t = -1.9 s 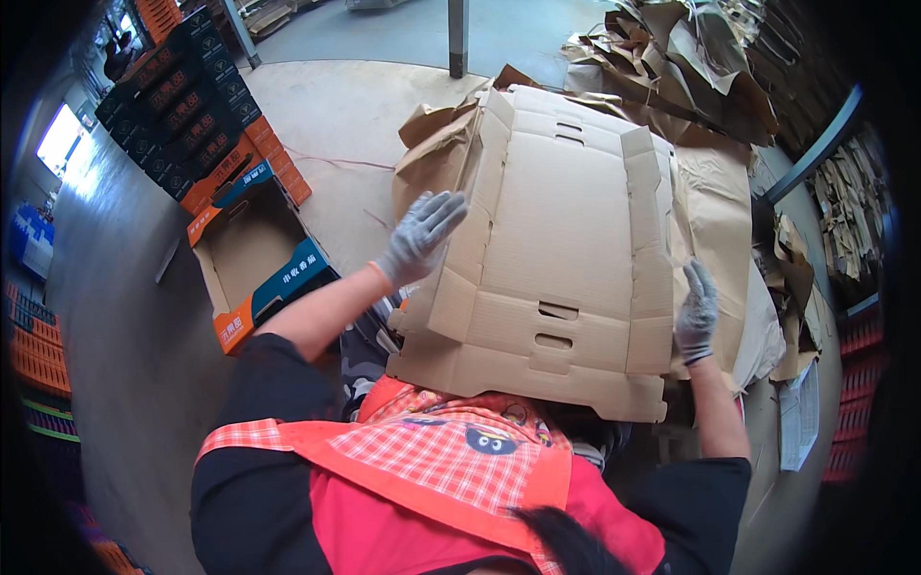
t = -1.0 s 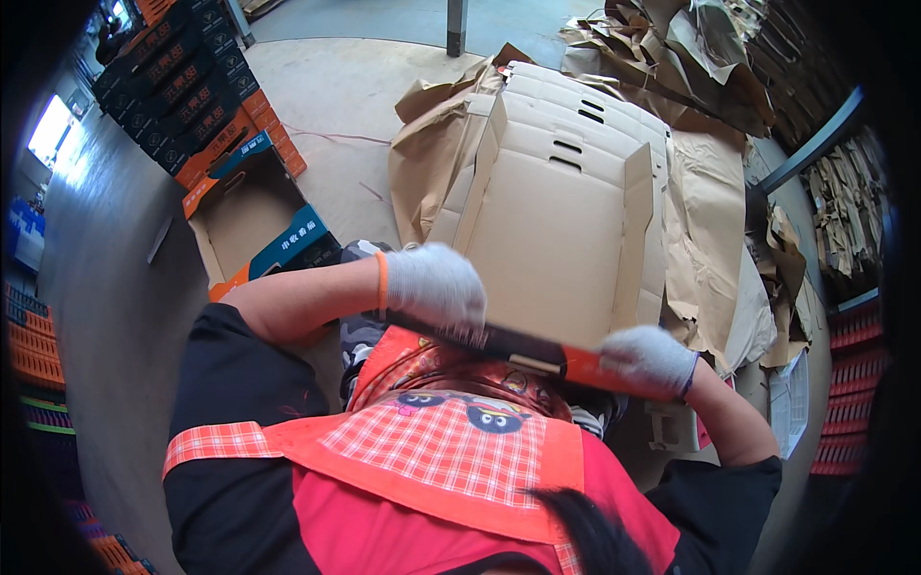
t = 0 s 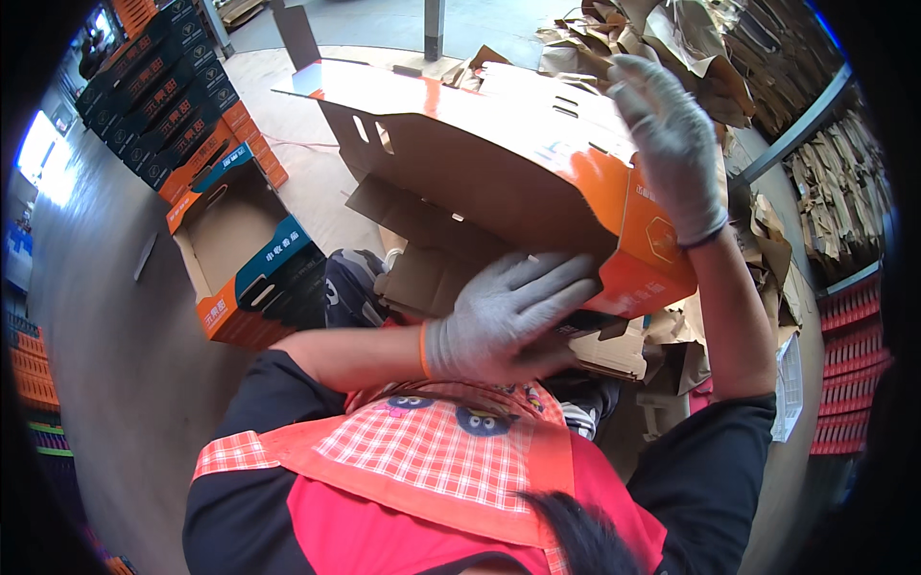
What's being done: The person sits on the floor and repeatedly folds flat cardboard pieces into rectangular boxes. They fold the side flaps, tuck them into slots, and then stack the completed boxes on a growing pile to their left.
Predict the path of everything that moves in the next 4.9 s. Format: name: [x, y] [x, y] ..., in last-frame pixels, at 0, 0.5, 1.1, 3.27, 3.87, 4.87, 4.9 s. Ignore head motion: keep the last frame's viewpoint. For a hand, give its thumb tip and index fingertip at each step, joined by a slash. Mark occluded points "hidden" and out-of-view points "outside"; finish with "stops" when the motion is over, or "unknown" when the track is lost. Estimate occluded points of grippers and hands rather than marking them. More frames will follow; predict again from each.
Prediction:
orange and teal cardboard box: [504, 194] [485, 184] [500, 225] [539, 237] [550, 259] [600, 192] [586, 191]
left hand: [572, 344]/[581, 272] [633, 233]/[609, 158] [543, 187]/[561, 102] [434, 212]/[477, 191] [424, 381]/[489, 318] [539, 302]/[559, 299] [541, 310]/[559, 312]
right hand: [607, 99]/[615, 67] [671, 137]/[678, 160] [572, 157]/[568, 100] [635, 283]/[624, 265] [603, 366]/[613, 321] [703, 214]/[680, 130] [682, 223]/[653, 139]

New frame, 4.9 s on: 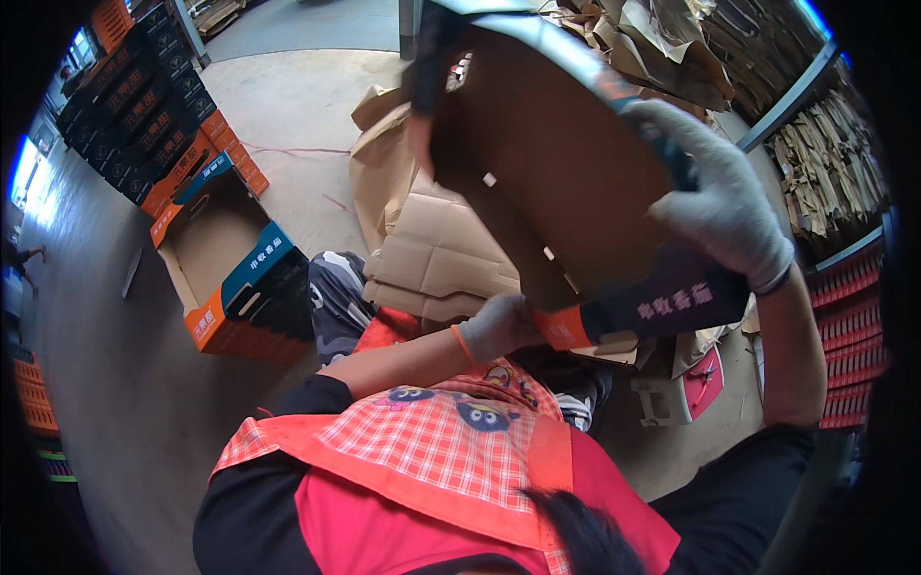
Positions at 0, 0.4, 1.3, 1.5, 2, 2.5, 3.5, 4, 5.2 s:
orange and teal cardboard box: [568, 180] [485, 190] [505, 204] [519, 219] [578, 168] [637, 172] [444, 168] [188, 234] [196, 234]
orange and teal cardboard box: [453, 244] [453, 244] [453, 244] [453, 244] [453, 244] [453, 244] [453, 244] [453, 244] [527, 208]
left hand: [529, 302]/[547, 303] [609, 300]/[606, 188] [652, 189]/[634, 82] [525, 139]/[546, 101] [579, 297]/[619, 219] [688, 317]/[666, 180] [295, 305]/[252, 270] [295, 312]/[274, 296] [424, 194]/[426, 194]
right hand: [668, 205]/[634, 123] [632, 123]/[651, 80] [622, 120]/[612, 123] [595, 171]/[585, 96] [594, 248]/[591, 241] [674, 227]/[684, 214] [472, 253]/[470, 190] [238, 278]/[209, 242] [617, 249]/[612, 246]

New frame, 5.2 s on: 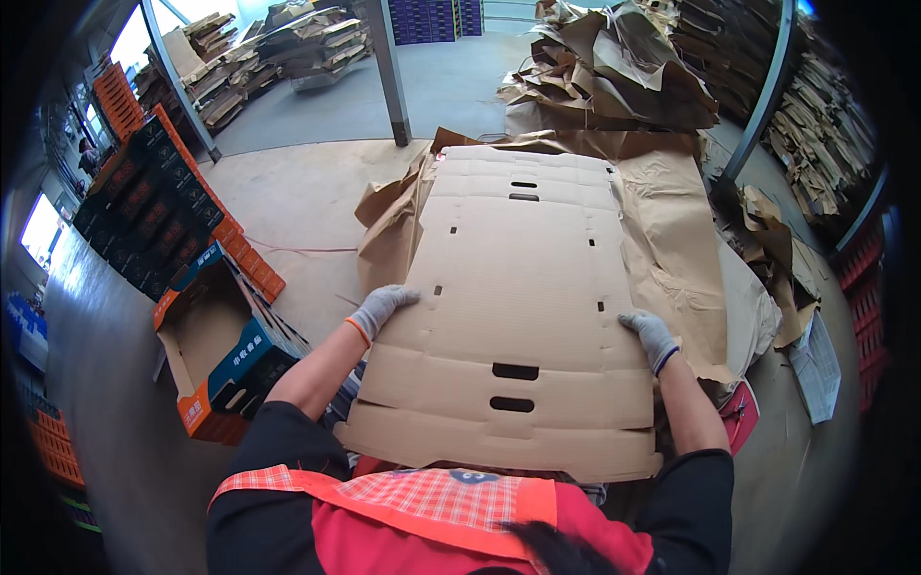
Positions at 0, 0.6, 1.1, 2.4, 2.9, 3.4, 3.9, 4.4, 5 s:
orange and teal cardboard box: [518, 295] [496, 322] [476, 377] [383, 332] [410, 295] [398, 305] [426, 319] [563, 242] [507, 239]
left hand: [418, 296]/[422, 294] [404, 359]/[418, 346] [446, 460]/[433, 440] [524, 421]/[527, 383] [567, 306]/[518, 230] [554, 289]/[515, 189] [407, 476]/[365, 352] [657, 389]/[667, 287] [634, 403]/[600, 287]
right hand: [616, 317]/[612, 313] [635, 356]/[620, 344] [587, 473]/[570, 445] [491, 202]/[497, 173] [589, 181]/[602, 197] [524, 210]/[525, 200] [594, 259]/[583, 257] [716, 235]/[704, 208] [513, 305]/[512, 284]

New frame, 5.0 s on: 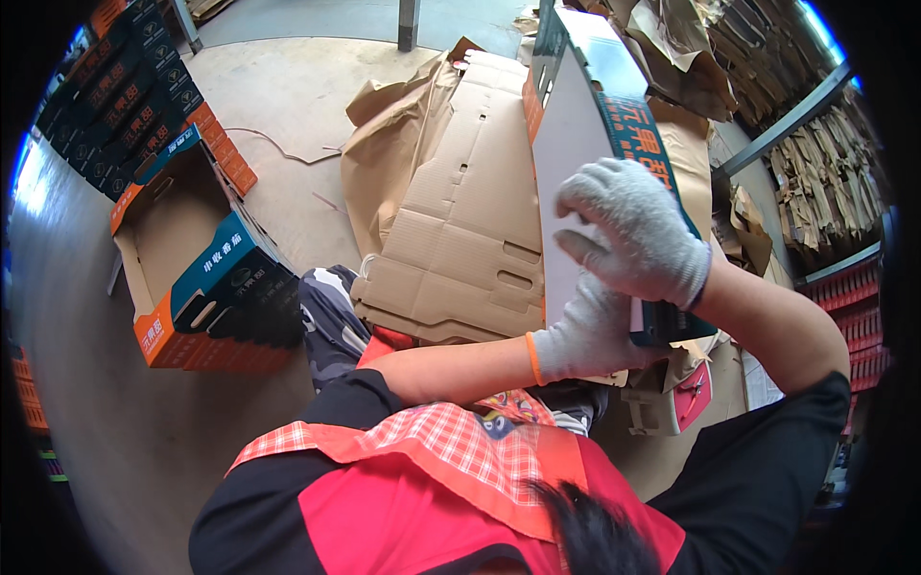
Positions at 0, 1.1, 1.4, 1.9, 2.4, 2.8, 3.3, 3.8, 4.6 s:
orange and teal cardboard box: [597, 165] [534, 239] [536, 229] [494, 270] [575, 185] [462, 222] [456, 224] [452, 222] [486, 215]
left hand: [658, 357]/[648, 238] [447, 269]/[451, 249] [506, 248]/[483, 229] [409, 317]/[417, 304] [489, 265]/[494, 251] [578, 376]/[593, 328] [607, 284]/[580, 119] [602, 303]/[566, 167] [591, 272]/[579, 160]
right hand: [578, 234]/[583, 212] [596, 334]/[588, 303] [638, 235]/[648, 229] [599, 349]/[591, 314] [673, 219]/[650, 179] [558, 187]/[548, 140] [557, 188]/[556, 181] [559, 187]/[556, 181] [595, 151]/[582, 141]

